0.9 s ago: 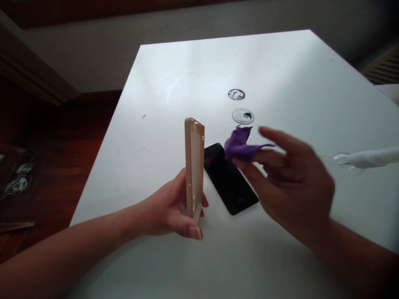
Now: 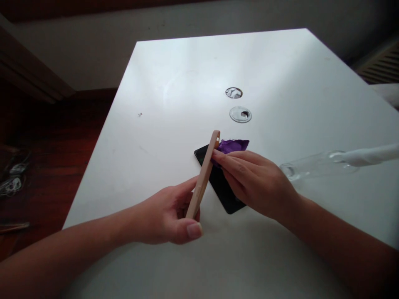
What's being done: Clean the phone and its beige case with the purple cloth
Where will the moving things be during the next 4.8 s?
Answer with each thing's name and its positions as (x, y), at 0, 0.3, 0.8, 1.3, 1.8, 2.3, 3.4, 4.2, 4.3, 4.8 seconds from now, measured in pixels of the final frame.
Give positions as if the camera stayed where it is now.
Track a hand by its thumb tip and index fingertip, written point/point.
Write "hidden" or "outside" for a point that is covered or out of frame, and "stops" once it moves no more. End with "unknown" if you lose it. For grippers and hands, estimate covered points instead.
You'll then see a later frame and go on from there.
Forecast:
beige phone case: (204, 175) (202, 169) (204, 168) (207, 174) (207, 172) (206, 173) (204, 172) (203, 173) (203, 175) (174, 172)
purple cloth: (232, 147) (222, 158) (229, 155) (226, 151) (230, 146) (232, 147) (225, 163) (260, 133) (258, 134) (257, 157)
left hand: (204, 234)/(204, 220) (207, 216)/(204, 207) (201, 210)/(200, 205) (208, 218)/(209, 194) (207, 208)/(207, 181) (207, 212)/(207, 191) (204, 208)/(205, 201) (196, 219)/(197, 209) (197, 230)/(196, 216) (182, 242)/(195, 167)
right hand: (224, 172)/(211, 155) (217, 193)/(201, 177) (241, 146)/(253, 130) (225, 167)/(215, 157) (225, 168)/(213, 160) (224, 176)/(213, 170) (222, 186)/(209, 181) (273, 131)/(300, 104) (268, 134)/(296, 107) (275, 155)/(296, 126)

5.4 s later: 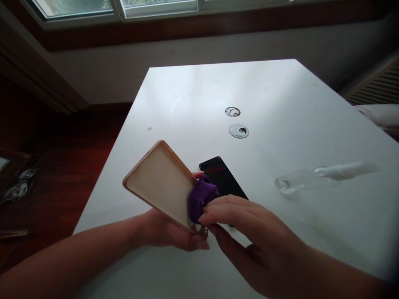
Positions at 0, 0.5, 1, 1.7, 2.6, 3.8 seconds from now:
beige phone case: (165, 186) (131, 180) (135, 185) (161, 183) (163, 185) (165, 180)
purple cloth: (201, 198) (182, 182) (187, 186) (201, 197) (255, 181) (213, 197)
smartphone with black screen and cream back: (224, 182) (220, 182) (241, 166) (249, 169) stops
left hand: (207, 260)/(219, 215) (195, 217)/(188, 161) (194, 224)/(186, 166) (196, 243)/(191, 171) (199, 260)/(190, 170) (195, 249)/(193, 173)
right hand: (220, 233)/(204, 224) (215, 195)/(224, 173) (231, 169)/(252, 150) (216, 207)/(202, 196) (281, 154)/(268, 164) (225, 216)/(222, 181)

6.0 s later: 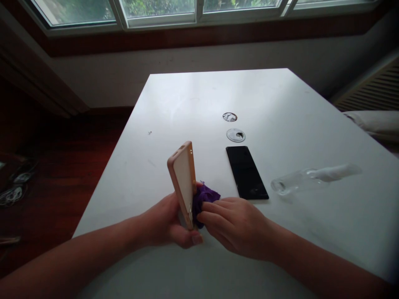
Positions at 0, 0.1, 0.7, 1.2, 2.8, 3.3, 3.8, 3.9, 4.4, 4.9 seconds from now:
beige phone case: hidden (184, 183) (181, 188) (181, 187) (181, 187) (180, 185) (180, 184) (176, 183) (188, 184) (189, 180)
purple cloth: (204, 199) (205, 199) (203, 202) (212, 190) (241, 176) (205, 199) (197, 220) (210, 196) (205, 195) (201, 203)
right hand: (207, 222)/(200, 219) (206, 223)/(199, 219) (206, 220)/(200, 219) (221, 201)/(229, 190) (251, 181)/(261, 174) (204, 218)/(202, 220) (209, 222)/(207, 215) (223, 202)/(225, 191) (203, 219)/(195, 215) (205, 213)/(199, 212)

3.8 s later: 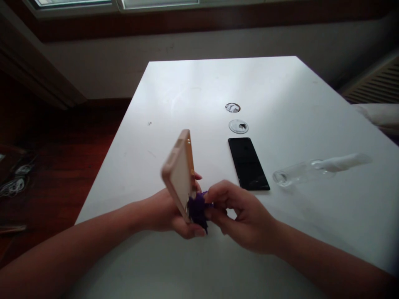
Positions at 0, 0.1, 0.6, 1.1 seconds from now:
beige phone case: (181, 174) (178, 173) (190, 174) (190, 170)
purple cloth: (199, 209) (212, 186) (207, 186) (203, 193)
left hand: (200, 245)/(207, 204) (201, 240)/(207, 203) (198, 242)/(212, 204) (203, 233)/(208, 207)
right hand: (210, 212)/(209, 205) (225, 192)/(229, 180) (205, 208)/(196, 205) (207, 203)/(201, 202)

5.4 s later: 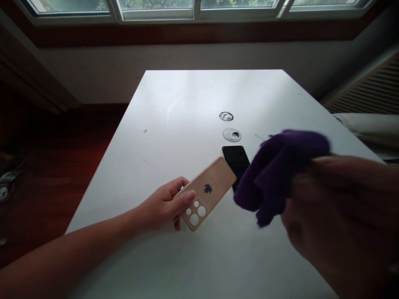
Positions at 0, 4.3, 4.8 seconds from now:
beige phone case: (206, 193) (179, 163) (179, 163)
purple cloth: (277, 172) hidden (307, 243)
smartphone with black screen and cream back: (238, 166) (243, 150) (210, 199)
left hand: (197, 192)/(195, 197) (244, 174)/(246, 144) (212, 183)/(216, 176)

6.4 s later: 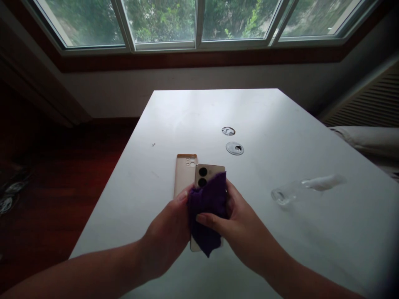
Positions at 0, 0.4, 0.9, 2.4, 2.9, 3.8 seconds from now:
purple cloth: (207, 211) (219, 199) (250, 176) (315, 201) (251, 194) (208, 223)
smartphone with black screen and cream back: (207, 206) (212, 201) (223, 203) (248, 216) (235, 224) (211, 216)
left hand: (191, 192)/(211, 183) (190, 188)/(195, 182) (217, 217)/(210, 235) (219, 215)/(217, 236) (205, 207)/(245, 228) (213, 214)/(215, 199)
right hand: (200, 213)/(208, 180) (216, 189)/(208, 183) (245, 169)/(234, 162) (304, 199)/(259, 173) (242, 197)/(235, 172) (229, 224)/(214, 177)

